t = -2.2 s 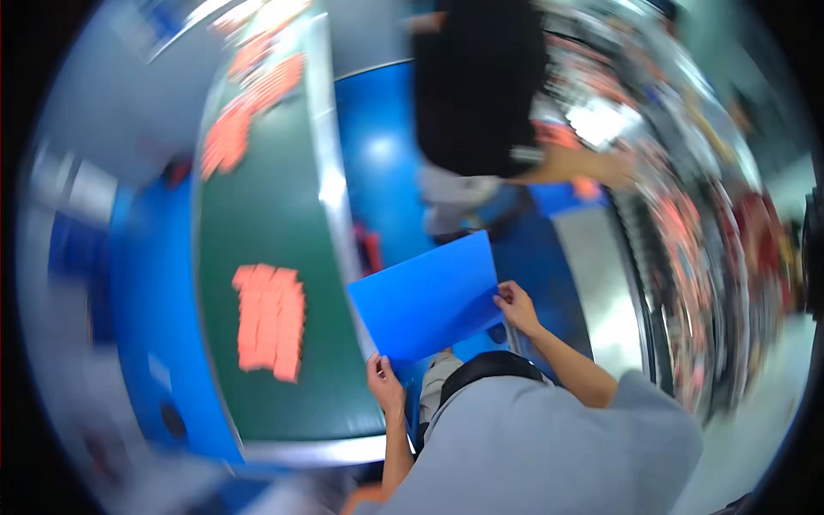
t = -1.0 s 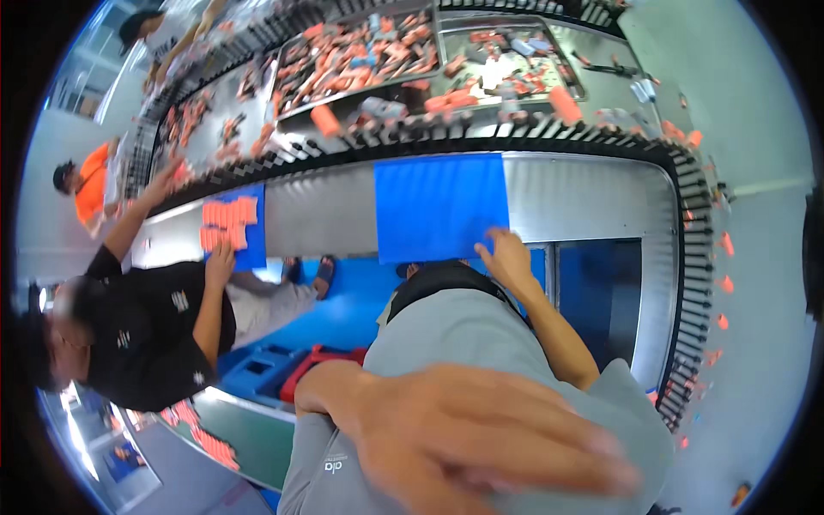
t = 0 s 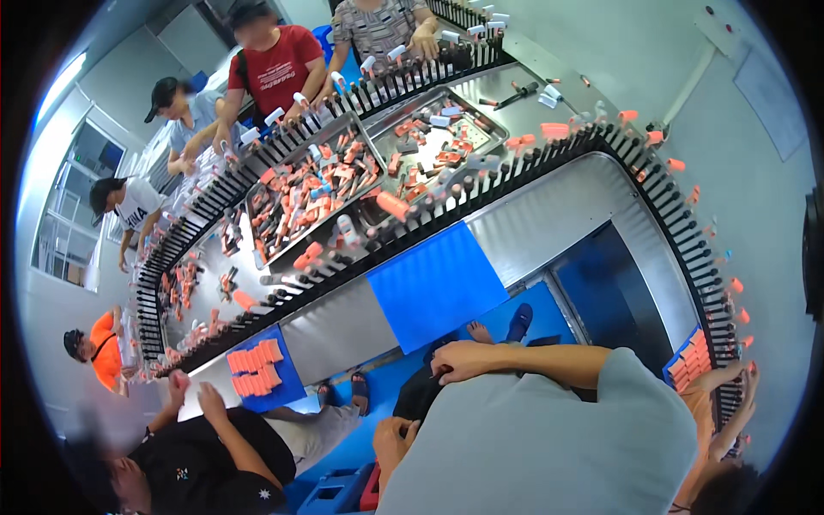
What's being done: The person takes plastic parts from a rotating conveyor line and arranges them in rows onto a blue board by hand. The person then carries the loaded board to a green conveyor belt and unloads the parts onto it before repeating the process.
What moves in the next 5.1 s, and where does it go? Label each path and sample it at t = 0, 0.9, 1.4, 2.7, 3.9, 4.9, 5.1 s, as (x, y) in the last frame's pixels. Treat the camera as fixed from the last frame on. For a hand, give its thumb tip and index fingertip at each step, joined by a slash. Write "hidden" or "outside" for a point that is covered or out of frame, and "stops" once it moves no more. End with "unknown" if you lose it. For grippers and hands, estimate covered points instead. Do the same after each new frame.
orange plastic shell: hidden (489, 163) (456, 183) (418, 285) stops
orange plastic shell: hidden hidden hidden hidden hidden (264, 298) (232, 321)
left hand: (418, 423)/(412, 425) outside (378, 394)/(373, 388) (411, 380)/(410, 372) (328, 271)/(315, 263) (275, 300)/(260, 296) (243, 314)/(235, 314)
right hand: (442, 381)/(438, 370) (482, 171)/(492, 160) (449, 207)/(451, 187) (455, 198)/(458, 189) (387, 308)/(373, 288) (482, 321)/(477, 311) (481, 318)/(476, 307)

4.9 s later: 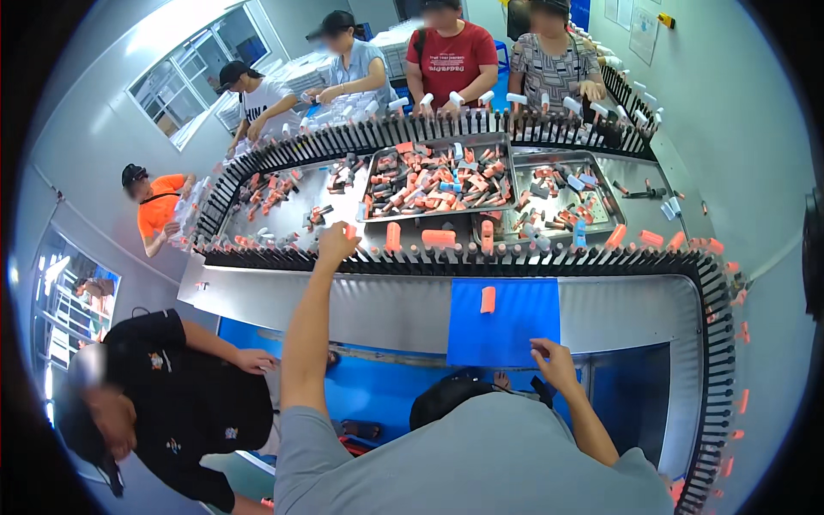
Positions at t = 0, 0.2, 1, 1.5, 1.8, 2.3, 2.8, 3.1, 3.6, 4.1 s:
orange plastic shell: (350, 232) (308, 235) (407, 371) (384, 387) (451, 313) (483, 288) stops
orange plastic shell: hidden hidden hidden (467, 257) (516, 295) (507, 284) stops
orange plastic shell: hidden hidden hidden hidden hidden hidden (445, 221) (408, 220) (432, 282) (475, 290)
orange plastic shell: hidden hidden hidden hidden hidden hidden (507, 201) (493, 212) (523, 287) (515, 284)
left hand: (358, 239)/(345, 228) (322, 234)/(311, 232) (414, 372)/(403, 357) (387, 387)/(383, 378) (455, 317)/(444, 306) (488, 261)/(472, 242) (452, 222)/(440, 217) (408, 223)/(401, 208) (438, 283)/(425, 268) (451, 250)/(429, 234)
right hand: (533, 350)/(533, 340) (534, 346)/(533, 335) (517, 259)/(519, 246) (482, 268)/(476, 250) (514, 310)/(509, 302) (564, 274)/(566, 260) (516, 218)/(518, 204) (494, 213)/(498, 212) (526, 295)/(519, 287) (573, 262)/(574, 247)

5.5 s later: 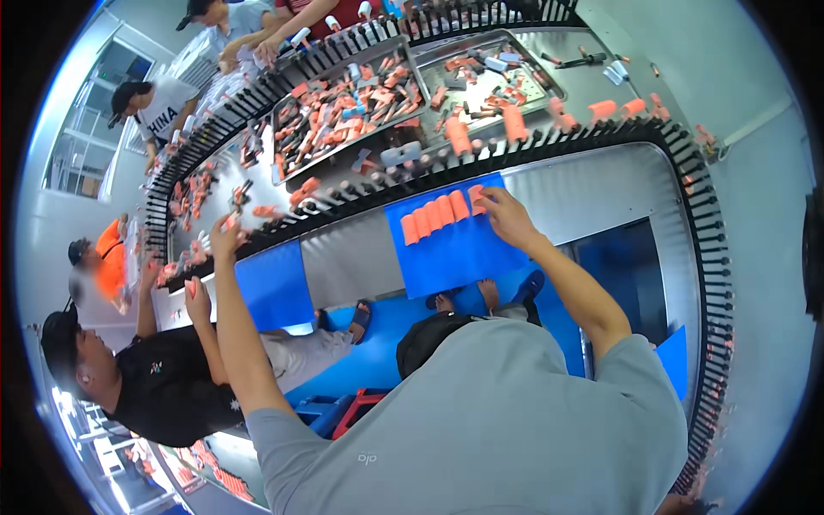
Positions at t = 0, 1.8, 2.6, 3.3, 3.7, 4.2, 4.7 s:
orange plastic shell: (232, 221) (401, 227) stops
orange plastic shell: hidden (269, 201) (430, 247) (454, 248) stops
orange plastic shell: hidden hidden (360, 149) (480, 244) (490, 229) (490, 229) (490, 219)
orange plastic shell: hidden hidden hidden (256, 219) (309, 226) (379, 236) (444, 246)
left hand: (235, 221)/(227, 213) (282, 201)/(266, 193) (431, 251)/(423, 235) (268, 200)/(258, 208) (264, 188)/(251, 189) (265, 158)/(262, 159) (450, 254)/(444, 238)
right hand: (490, 210)/(480, 202) (493, 210)/(488, 204) (361, 165)/(363, 149) (487, 248)/(480, 239) (517, 242)/(512, 229) (526, 269)/(525, 254) (490, 234)/(504, 224)

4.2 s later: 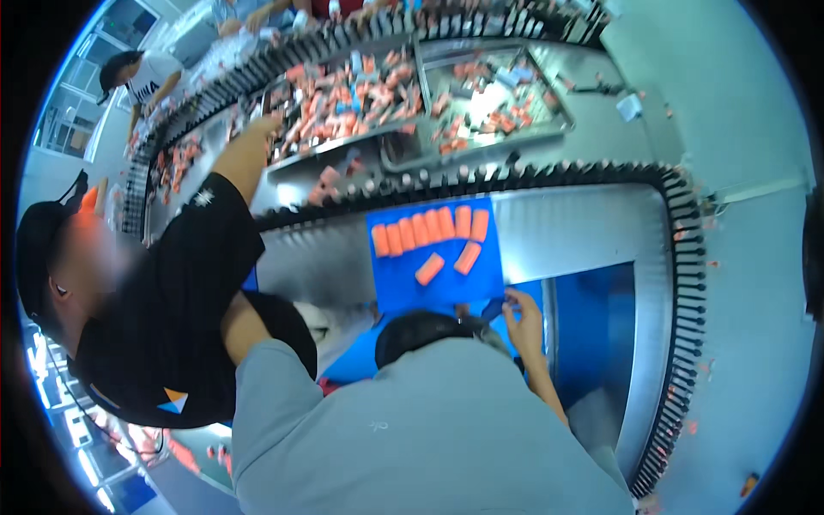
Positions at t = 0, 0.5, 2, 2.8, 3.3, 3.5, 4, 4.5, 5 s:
blue board: (435, 254) (435, 254) (457, 321) (361, 438) (348, 464) (346, 444) (369, 438) (337, 404) (418, 267)
orange plastic shell: (420, 230) (420, 230) (436, 303) (353, 453) hidden hidden hidden hidden hidden
orange plastic shell: (407, 234) (407, 234) (423, 311) (361, 458) hidden hidden hidden hidden hidden
orange plastic shell: (433, 227) (433, 227) (447, 296) (344, 449) hidden hidden hidden hidden hidden
orange plastic shell: (394, 238) (394, 238) (412, 319) (371, 463) hidden hidden hidden hidden hidden
orange plastic shell: (445, 223) (445, 223) (459, 289) (335, 445) hidden hidden hidden hidden hidden
orange plastic shell: (463, 221) (463, 221) (478, 280) (326, 436) hidden hidden hidden hidden hidden
orange plastic shell: (380, 239) (380, 239) (394, 332) (376, 478) hidden hidden hidden hidden hidden
orange plastic shell: (480, 225) (480, 225) (496, 275) (319, 425) hidden hidden hidden hidden hidden
orange plastic shell: (430, 269) (430, 269) (469, 340) (347, 455) (321, 495) (321, 495) (321, 495) hidden hidden
orange plastic shell: (467, 257) (475, 249) (468, 350) (335, 462) (313, 497) (313, 497) (313, 497) hidden hidden
orange plastic shell: (365, 251) (428, 269) (450, 356) (353, 472) (329, 506) (329, 506) (329, 506) hidden hidden
left hand: (270, 150)/(267, 149) (433, 275)/(430, 259) (410, 359)/(401, 354) (398, 466)/(402, 466) (378, 488)/(381, 483) (387, 501)/(392, 514) (388, 505)/outside (358, 496)/(360, 514) (377, 307)/(364, 292)
right hand: (505, 303)/(507, 289) (476, 262)/(492, 253) (525, 312)/(525, 293) (331, 408)/(321, 409) (309, 448)/(307, 447) (300, 445)/(299, 443) (333, 427)/(332, 424) (347, 368)/(345, 361) (478, 277)/(483, 263)

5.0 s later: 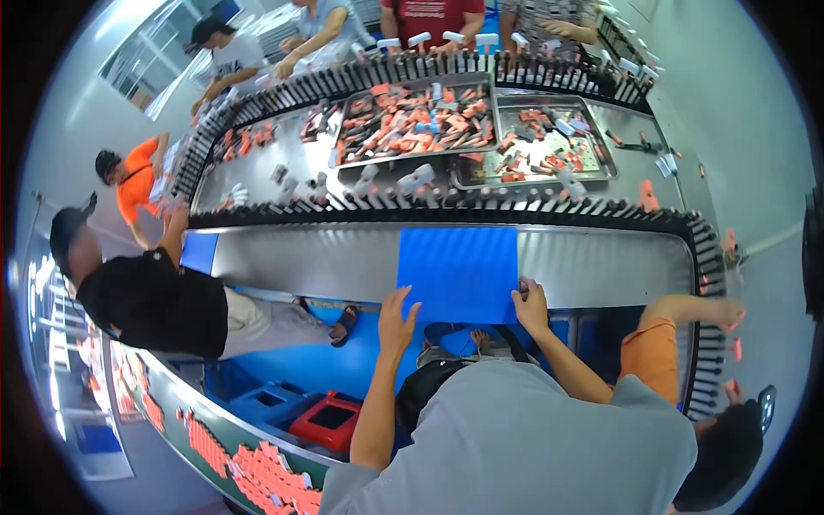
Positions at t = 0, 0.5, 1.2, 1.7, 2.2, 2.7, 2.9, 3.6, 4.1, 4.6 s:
gray plastic part holder: hidden (426, 173) (426, 173) (404, 144) (384, 172) (331, 183) (331, 183) (331, 183) hidden hidden
left hand: (416, 304)/(406, 288) (375, 239)/(372, 241) (373, 239)/(370, 241) (371, 240)/(368, 242) (372, 241)/(369, 243) (373, 246)/(370, 246) (374, 247)/(370, 248) (371, 242)/(368, 244) (376, 230)/(373, 233) (379, 226)/(374, 228)
right hand: (516, 290)/(522, 278) (504, 230)/(504, 227) (441, 166)/(449, 169) (406, 169)/(417, 170) (381, 189)/(386, 185) (340, 209)/(341, 196) (327, 214)/(323, 204) (392, 161)/(392, 155) (528, 116)/(527, 112) (580, 148)/(579, 145)

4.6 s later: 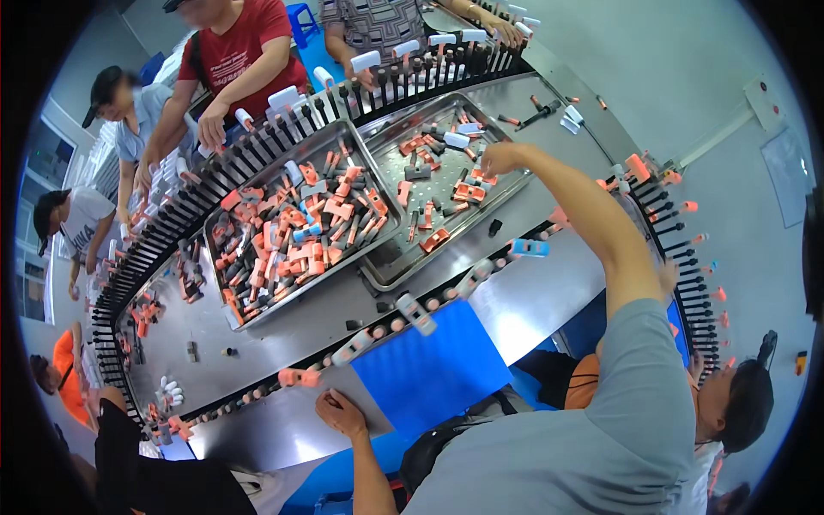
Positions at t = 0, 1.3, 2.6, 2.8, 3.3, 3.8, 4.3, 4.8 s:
bunch of orange part holders: hidden hidden (180, 352) (339, 373) (390, 376) hidden hidden hidden
left hand: (333, 390)/(329, 392) (344, 414)/(343, 419) (338, 409)/(339, 411) (339, 408)/(338, 409) (338, 409)/(336, 411) (340, 411)/(338, 412) (339, 399)/(337, 400) (358, 423)/(354, 423)
right hand: (489, 178)/(485, 172) (218, 302)/(215, 297) (205, 376)/(200, 371) (334, 398)/(325, 389) (392, 403)/(386, 388) (315, 368)/(305, 338) (466, 402)/(469, 370) (464, 408)/(464, 376)

